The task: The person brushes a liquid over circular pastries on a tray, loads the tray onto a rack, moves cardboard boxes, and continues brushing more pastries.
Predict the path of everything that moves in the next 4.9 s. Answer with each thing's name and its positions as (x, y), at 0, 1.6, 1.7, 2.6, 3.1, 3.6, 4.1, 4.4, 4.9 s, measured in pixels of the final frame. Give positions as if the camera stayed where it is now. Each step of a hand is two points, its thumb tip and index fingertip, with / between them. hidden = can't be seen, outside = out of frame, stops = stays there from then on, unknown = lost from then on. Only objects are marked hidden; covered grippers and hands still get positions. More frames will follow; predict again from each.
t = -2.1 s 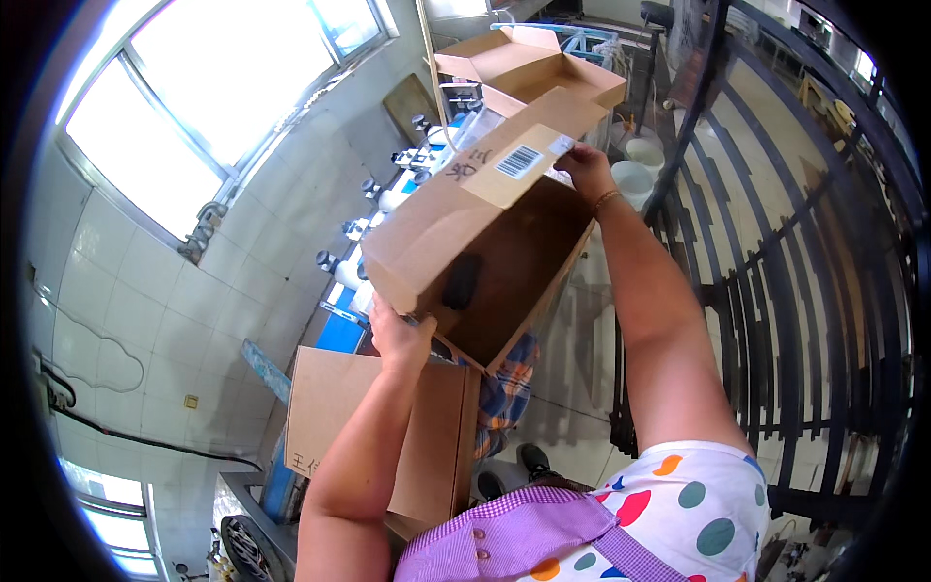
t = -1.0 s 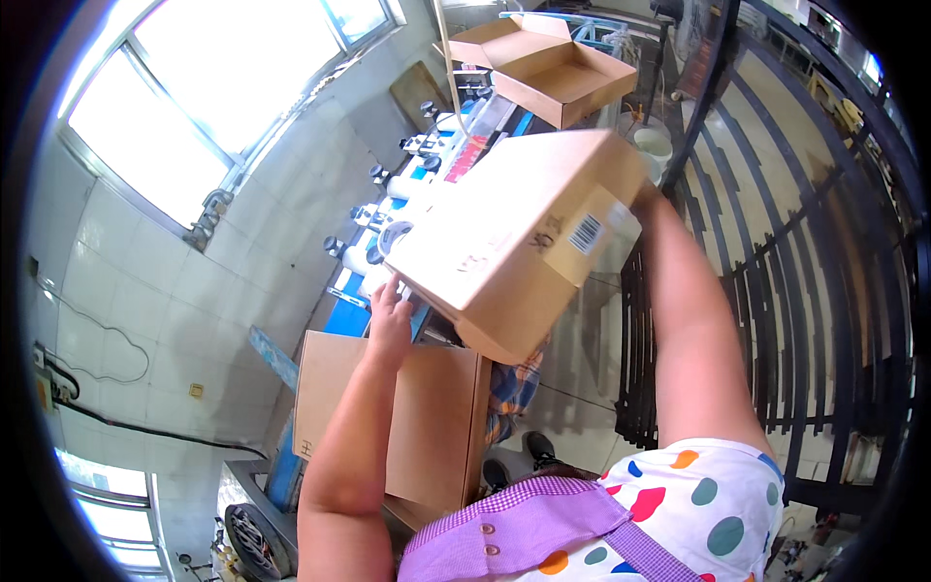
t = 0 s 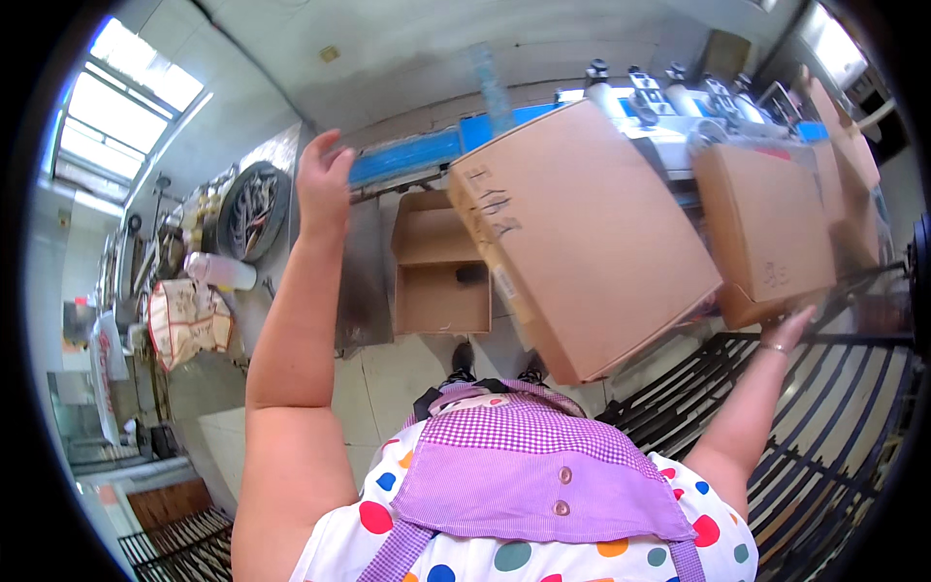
wide shallow cardboard box with hinged lid: (441, 274) (452, 285) (451, 287) (352, 362) (289, 291) (442, 399) (519, 307) (554, 208) (602, 179)
left hand: (351, 156)/(341, 137) (410, 333)/(405, 325) (410, 337)/(405, 329) (279, 440)/(281, 404) (156, 363)/(179, 336) (228, 360)/(267, 293) (338, 194)/(413, 154) (419, 104)/(473, 108) (491, 127)/(526, 111)
right hand: (814, 305)/(795, 295) (502, 320)/(506, 310) (503, 322)/(506, 312) (465, 378)/(454, 347) (499, 313)/(485, 249) (900, 303)/(839, 209) (914, 255)/(866, 187) (848, 249)/(882, 202) (733, 346)/(756, 307)

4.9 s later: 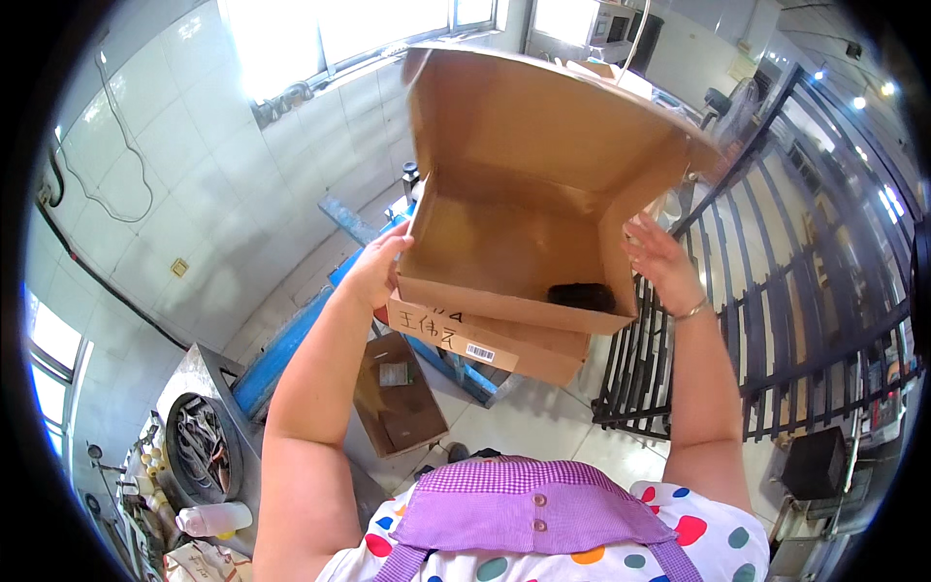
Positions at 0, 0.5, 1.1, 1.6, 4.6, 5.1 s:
left hand: (410, 246)/(420, 224) (454, 158)/(416, 142) (400, 131)/(393, 147) (419, 117)/(435, 121) outside unknown
right hand: (644, 257)/(637, 230) (632, 177)/(638, 172) (631, 170)/(617, 181) (648, 163)/(622, 161) unknown

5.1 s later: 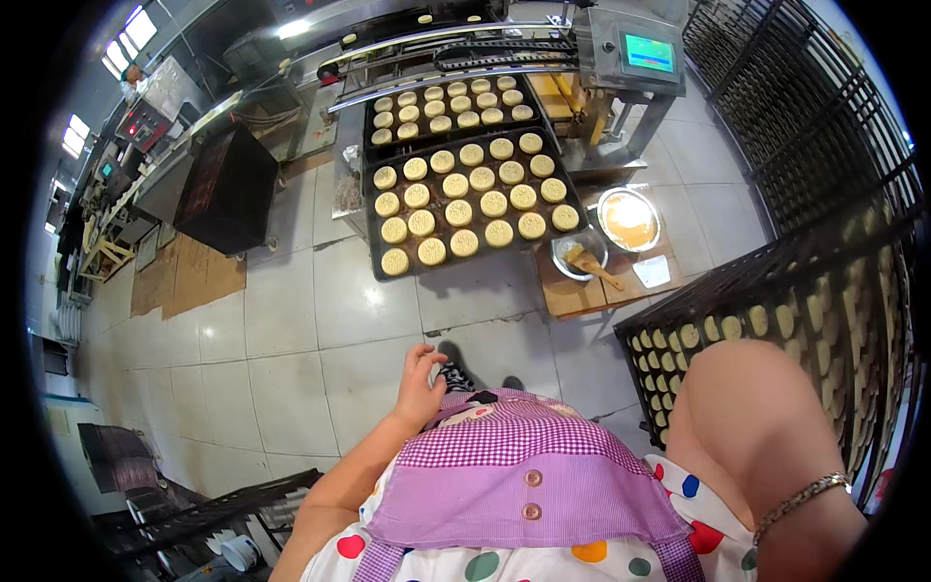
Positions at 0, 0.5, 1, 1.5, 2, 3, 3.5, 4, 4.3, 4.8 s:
wooden pastry brush: (591, 265) (591, 265) (600, 287) (602, 262) (647, 238) (638, 247) (482, 174) (494, 161) (474, 170) (435, 216)
black baking tray of round pastries: (471, 204) (471, 204) (471, 204) (478, 208) (482, 211) (474, 224) (472, 231) stops
left hand: (443, 379)/(446, 361) (441, 312)/(445, 301) (472, 279)/(475, 282) (459, 281)/(463, 280) (452, 283)/(455, 284) (460, 293)/(464, 293) (425, 314)/(427, 314) (394, 326)/(392, 320) (388, 320)/(387, 315) (390, 318)/(389, 310)

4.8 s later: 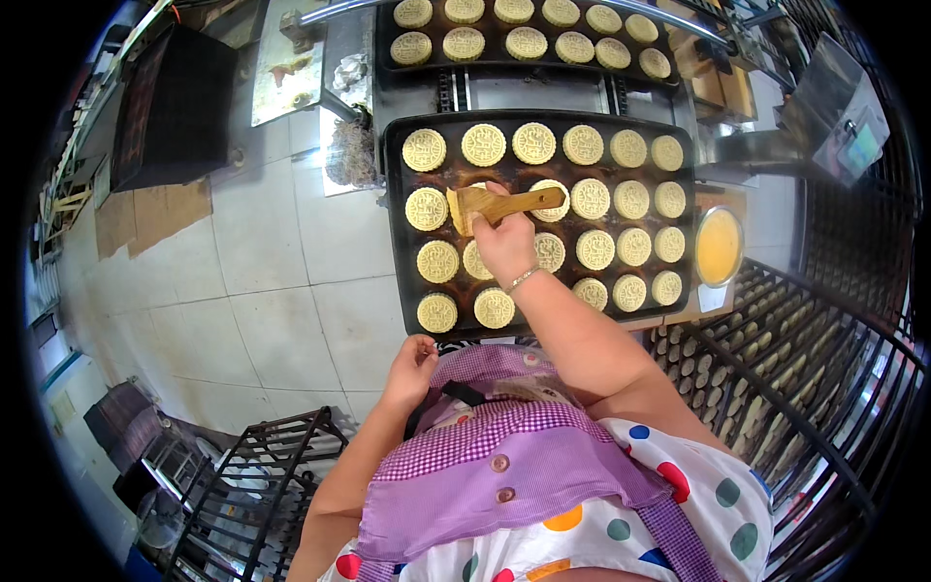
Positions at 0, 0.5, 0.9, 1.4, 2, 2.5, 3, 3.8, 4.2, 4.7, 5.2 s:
wooden pastry brush: (500, 205) (609, 207) (715, 205) (745, 268) (729, 284) (735, 303) (620, 252) (687, 252) (516, 308) (601, 301) (570, 298)
left hand: (434, 359)/(431, 345) (449, 354)/(445, 343) (478, 359)/(474, 346) (521, 360)/(517, 347) (546, 368)/(541, 354) (509, 379)/(504, 365) (456, 390)/(449, 376) (428, 394)/(421, 379) (444, 388)/(437, 372) (444, 386)/(437, 368) (429, 393)/(420, 378)
right hand: (487, 211)/(500, 184) (594, 215)/(603, 198) (697, 204)/(708, 194) (735, 261)/(740, 256) (721, 273)/(725, 270) (719, 301)/(730, 287) (606, 258)/(628, 235) (670, 246)/(682, 237) (514, 318)/(523, 295) (597, 307)/(610, 288) (555, 309)/(560, 286)

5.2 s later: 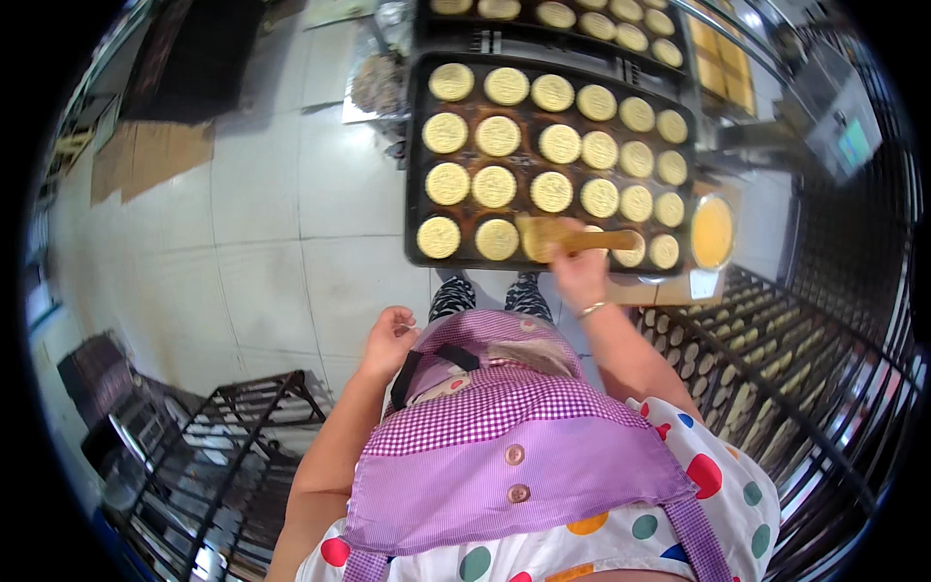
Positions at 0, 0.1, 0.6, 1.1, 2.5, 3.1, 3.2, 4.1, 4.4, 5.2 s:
wooden pastry brush: (573, 240) (476, 238) (455, 81) (492, 178) (689, 156) (702, 262) (714, 264) hidden hidden (498, 205)
black baking tray of round pastries: (554, 164) (554, 164) (554, 164) (554, 164) (539, 161) (530, 159) (528, 160) (536, 228) (670, 343) hidden
left hand: (416, 333)/(409, 317) (412, 333)/(404, 318) (400, 345)/(389, 329) (460, 320)/(451, 300) (501, 262)/(502, 258) (437, 258)/(439, 261) (415, 254)/(416, 257) (327, 219)/(347, 221) (298, 166)/(395, 184) unknown
right hand: (558, 250)/(564, 228) (471, 254)/(471, 233) (435, 100)/(446, 93) (481, 167)/(497, 176) (684, 158)/(683, 154) (679, 253)/(673, 258) (690, 253)/(683, 257) (683, 335)/(656, 325) (663, 527)/(670, 500) outside

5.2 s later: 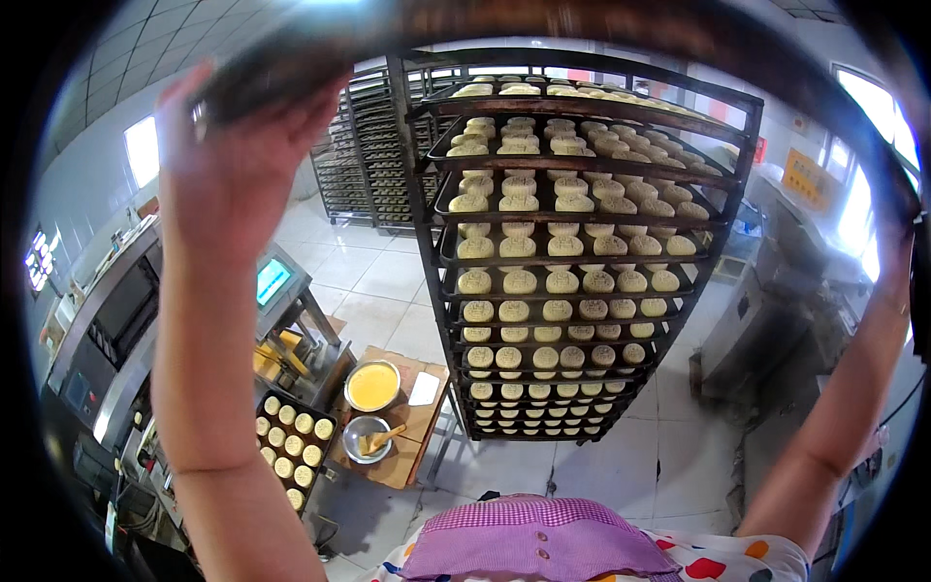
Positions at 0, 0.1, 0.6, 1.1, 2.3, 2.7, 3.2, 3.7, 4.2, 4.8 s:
black baking tray of round pastries: (567, 26) (576, 35) (566, 48) (565, 58) hidden hidden hidden hidden hidden hidden
tall wheeled rack filled with pastry trays: (564, 247) (564, 247) (564, 247) (553, 210) (528, 228) (508, 203) (488, 185) (469, 179) (463, 174) (473, 173)
left hand: (193, 74)/(293, 34) (248, 17)/(325, 13) (391, 28)/(387, 43) (390, 186)/(411, 193) (438, 255)/(436, 244) (501, 243)/(493, 221) (397, 175)/(383, 167) (396, 176)/(384, 164) (405, 186)/(386, 176) (407, 186)/(403, 180)

